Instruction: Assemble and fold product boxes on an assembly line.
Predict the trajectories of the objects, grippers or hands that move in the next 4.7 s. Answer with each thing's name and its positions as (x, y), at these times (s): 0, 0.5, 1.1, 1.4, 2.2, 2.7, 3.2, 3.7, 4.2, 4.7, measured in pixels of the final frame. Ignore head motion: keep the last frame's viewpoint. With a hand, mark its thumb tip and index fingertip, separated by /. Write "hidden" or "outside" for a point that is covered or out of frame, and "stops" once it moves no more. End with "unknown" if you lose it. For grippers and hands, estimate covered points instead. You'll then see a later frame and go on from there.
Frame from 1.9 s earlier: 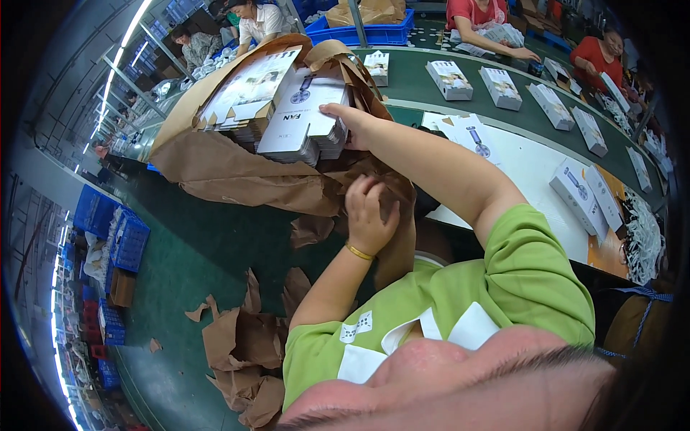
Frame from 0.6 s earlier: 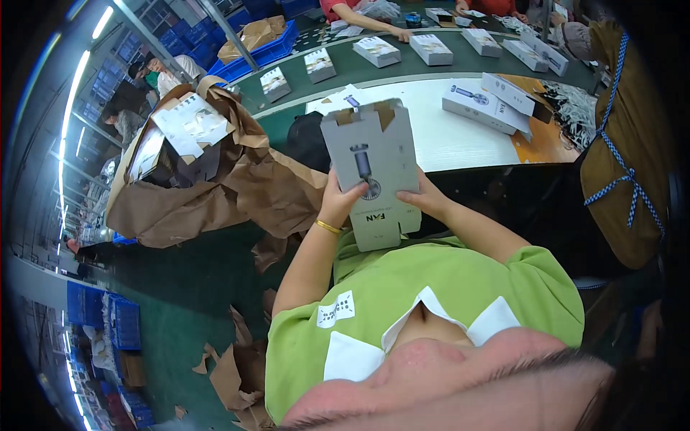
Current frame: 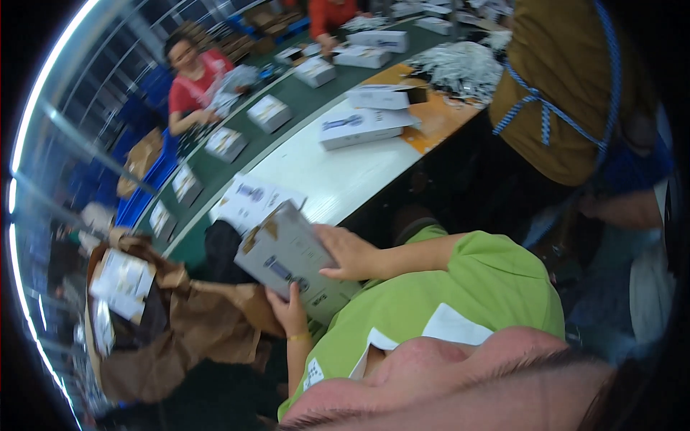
stack of flat white fan cartons: (296, 264) (307, 258) (395, 190) (395, 190) (395, 190) (395, 190) (395, 190) (383, 193) (370, 205) (363, 213)
white fan box: (361, 126) (361, 126) (361, 126) (361, 126) (361, 126) (361, 126) (361, 126) (361, 126) (361, 126) (394, 107)
white fan box: hidden hidden (345, 250) (361, 251) (413, 268) (428, 255) (452, 131) (415, 67) (430, 67) (456, 65)
left hand: (293, 286)/(270, 278) (274, 297)/(244, 286) (303, 295)/(283, 264) (307, 279)/(272, 247) (340, 307)/(312, 283) (354, 294)/(327, 273) (350, 257)/(296, 227) (349, 239)/(305, 221) (349, 245)/(300, 242) (342, 250)/(300, 244)
right hand: (324, 274)/(313, 230) (305, 293)/(288, 241) (293, 234)/(288, 206) (296, 226)/(303, 211) (353, 257)/(315, 253) (360, 273)/(327, 260) (393, 211)/(361, 180) (433, 88)/(425, 92) (441, 91)/(441, 97) (404, 121)/(398, 107)

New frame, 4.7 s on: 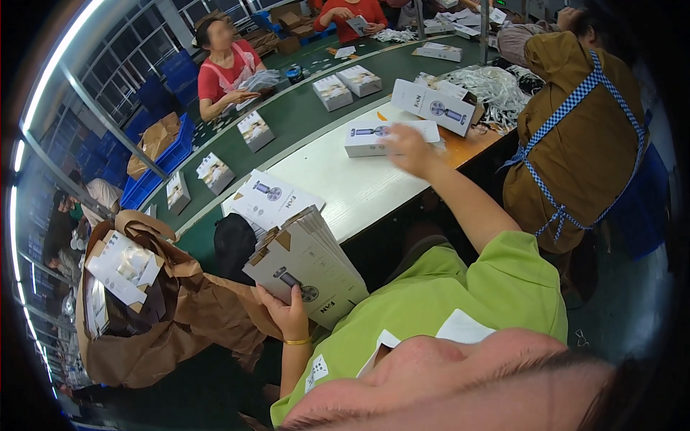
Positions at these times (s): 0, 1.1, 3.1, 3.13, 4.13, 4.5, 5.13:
stack of flat white fan cartons: (307, 269) (295, 276) (275, 271) (275, 271) (289, 275) (279, 288) (260, 274)
white fan box: (388, 137) (404, 131) stops
white fan box: hidden hidden (289, 336) (290, 335) (360, 161) (348, 178) (348, 178)
left hand: (296, 288)/(259, 277) (290, 298)/(257, 286) (325, 316)/(295, 310) (325, 315)/(294, 310) (286, 292)/(254, 283) (278, 301)/(252, 285) (301, 292)/(272, 270)
right hand: (394, 156)/(388, 140) (320, 291)/(303, 247) (325, 304)/(299, 296) (323, 303)/(297, 293) (379, 170)/(398, 138) (304, 283)/(280, 251) (299, 257)/(303, 242)

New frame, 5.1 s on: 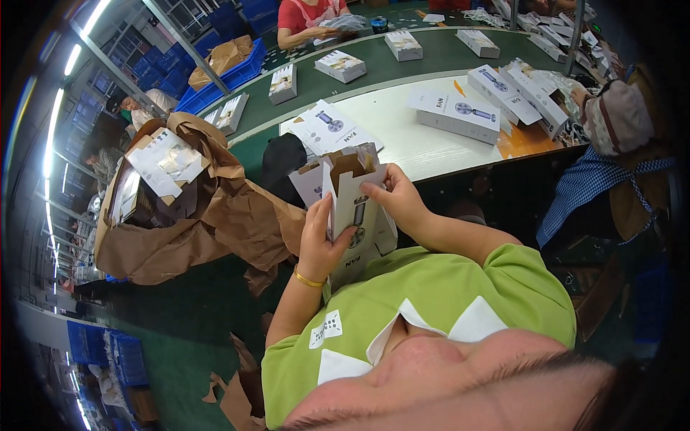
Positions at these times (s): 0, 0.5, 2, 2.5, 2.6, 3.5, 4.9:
stack of flat white fan cartons: (323, 185) (323, 185) (323, 185) (341, 206) (342, 207) (334, 185) (334, 185)
white fan box: (354, 215) (352, 229) (388, 168) (465, 81) stops
white fan box: hidden hidden hidden hidden hidden (346, 214) (336, 241)
left hand: (350, 229)/(330, 193) (358, 253)/(336, 227) (324, 225)/(293, 199) (333, 221)/(302, 200) (334, 221)/(304, 200) (347, 234)/(339, 203) (353, 259)/(326, 236)
right hand: (363, 188)/(367, 177) (360, 215)/(339, 185) (445, 138)/(444, 116) (412, 167)/(425, 126) (374, 213)/(373, 161) (363, 187)/(366, 180) (351, 233)/(333, 217)

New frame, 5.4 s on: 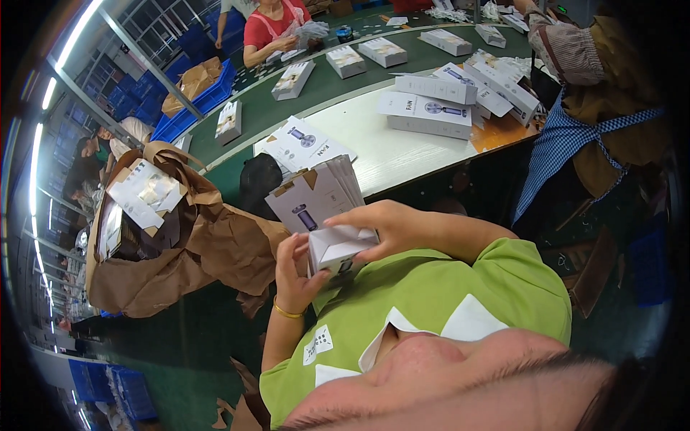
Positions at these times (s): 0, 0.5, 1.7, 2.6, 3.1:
stack of flat white fan cartons: (318, 196) (325, 218) (292, 207) stops
white fan box: (341, 250) (471, 69) (485, 78) stops
white fan box: hidden hidden (339, 218) (335, 237) (334, 253)
left hand: (331, 271)/(298, 234) (316, 239)/(279, 217) (343, 258)/(335, 224) (345, 263)/(311, 239) (342, 273)/(315, 254)
right hand: (362, 258)/(329, 226) (522, 89)/(517, 91) (347, 194)/(344, 166) (343, 218)/(321, 190) (349, 253)/(323, 245)

